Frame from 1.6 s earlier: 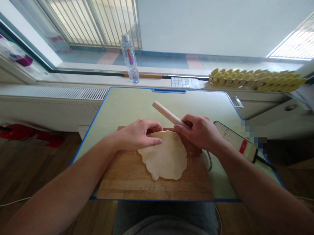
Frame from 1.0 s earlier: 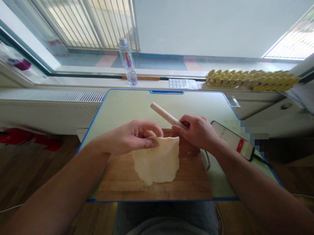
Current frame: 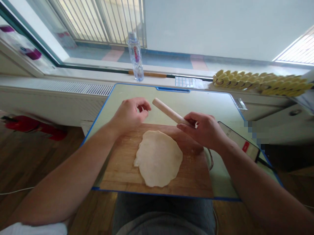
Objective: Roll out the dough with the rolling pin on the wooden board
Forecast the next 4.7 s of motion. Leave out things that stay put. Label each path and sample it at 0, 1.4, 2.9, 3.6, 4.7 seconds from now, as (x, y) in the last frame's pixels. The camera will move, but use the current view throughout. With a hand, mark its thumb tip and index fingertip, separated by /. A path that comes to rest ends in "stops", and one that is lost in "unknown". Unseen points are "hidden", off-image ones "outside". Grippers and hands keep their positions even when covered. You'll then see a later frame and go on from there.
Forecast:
wooden rolling pin: (177, 118) (163, 146) (163, 152) (165, 155) (167, 150)
left hand: (148, 112)/(151, 111) (148, 136)/(151, 133) (148, 141)/(152, 143) (150, 147)/(155, 147) (157, 140)/(159, 130)
right hand: (180, 125)/(185, 126) (175, 153)/(175, 145) (176, 163)/(178, 151) (181, 162)/(181, 154) (184, 159)/(188, 140)

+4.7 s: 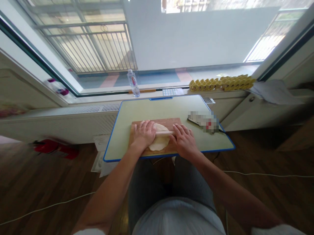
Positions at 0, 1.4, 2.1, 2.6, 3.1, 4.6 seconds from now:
wooden rolling pin: (161, 133) (160, 131) (159, 126) stops
left hand: (154, 128)/(155, 124) (155, 125)/(155, 121) (154, 119)/(153, 121) stops
right hand: (171, 134)/(173, 126) (169, 130)/(172, 122) (167, 123)/(169, 118) (167, 119)/(168, 117) (167, 122)/(168, 120) (167, 119)/(168, 116)

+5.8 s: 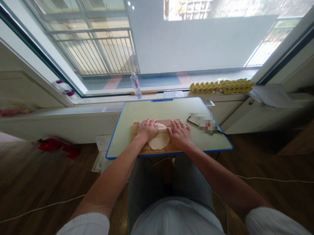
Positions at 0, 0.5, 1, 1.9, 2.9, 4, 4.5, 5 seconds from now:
wooden rolling pin: (160, 130) (160, 125) (160, 124) (160, 123) (162, 132) (160, 123) (159, 122) (162, 133)
left hand: (155, 125)/(156, 122) (155, 120)/(155, 122) (155, 117)/(155, 120) (155, 117)/(155, 120) (157, 132)/(155, 124) (155, 115)/(156, 114) (154, 113)/(155, 112) (157, 133)/(155, 125)
right hand: (169, 128)/(171, 120) (167, 123)/(169, 119) (167, 117)/(168, 118) (167, 118)/(169, 122) (168, 137)/(172, 126) (162, 116)/(165, 117) (162, 115)/(164, 117) (165, 136)/(169, 126)

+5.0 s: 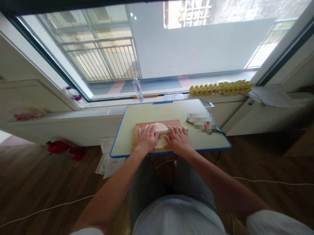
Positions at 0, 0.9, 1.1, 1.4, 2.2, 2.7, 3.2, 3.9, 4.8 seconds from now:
wooden rolling pin: (162, 133) (163, 136) (164, 138) (164, 139) (161, 135) (164, 136) (160, 132) (158, 128) (158, 124)
left hand: (157, 132)/(155, 126) (158, 140)/(155, 130) (155, 146)/(155, 136) (153, 148)/(155, 139) (158, 140)/(153, 131) (161, 149)/(154, 137) (158, 138)/(149, 128) (156, 131)/(148, 124) (148, 121)/(147, 119)
right hand: (165, 135)/(168, 126) (169, 139)/(171, 129) (170, 146)/(172, 134) (171, 150)/(172, 136) (163, 134)/(168, 124) (165, 139)/(169, 128) (157, 129)/(162, 121) (156, 123)/(158, 119) (154, 118)/(155, 115)

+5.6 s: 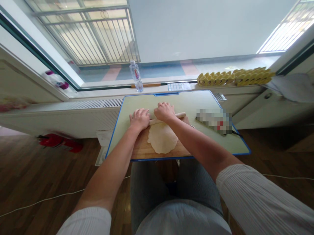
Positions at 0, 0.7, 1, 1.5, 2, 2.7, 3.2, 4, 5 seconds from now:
wooden rolling pin: (160, 120) (161, 122) (163, 130) (166, 141) (162, 125) (163, 131) (168, 142) (168, 141) (168, 140)
left hand: (149, 113)/(149, 110) (151, 120)/(151, 116) (154, 133)/(153, 124) (161, 155)/(157, 141) (155, 124)/(152, 118) (157, 133)/(153, 124) (164, 159)/(159, 143) (164, 153)/(159, 140) (166, 152)/(158, 137)
right hand: (158, 109)/(159, 107) (159, 114)/(161, 113) (162, 126)/(164, 120) (167, 149)/(169, 133) (157, 121)/(163, 111) (161, 129)/(165, 118) (169, 154)/(171, 137) (183, 137)/(184, 127) (181, 139)/(184, 127)

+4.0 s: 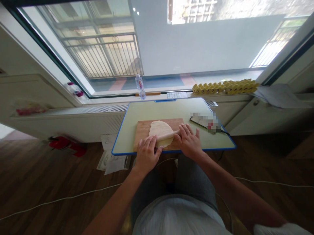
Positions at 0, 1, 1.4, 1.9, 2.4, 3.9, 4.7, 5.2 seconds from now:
wooden rolling pin: (165, 137) (165, 136) (168, 139) (165, 133) (168, 142) (167, 137) (164, 129) (163, 122)
left hand: (161, 146)/(157, 136) (163, 145)/(157, 134) (165, 154)/(159, 140) (162, 139)/(154, 128) (163, 156)/(159, 142) (163, 147)/(159, 135) (161, 126)/(158, 121) (159, 115)/(158, 114)
right hand: (177, 134)/(178, 126) (175, 135)/(179, 126) (178, 143)/(182, 131) (172, 131)/(176, 124) (175, 146)/(179, 135) (171, 149)/(177, 133) (166, 128)/(169, 120) (166, 116)/(166, 113)

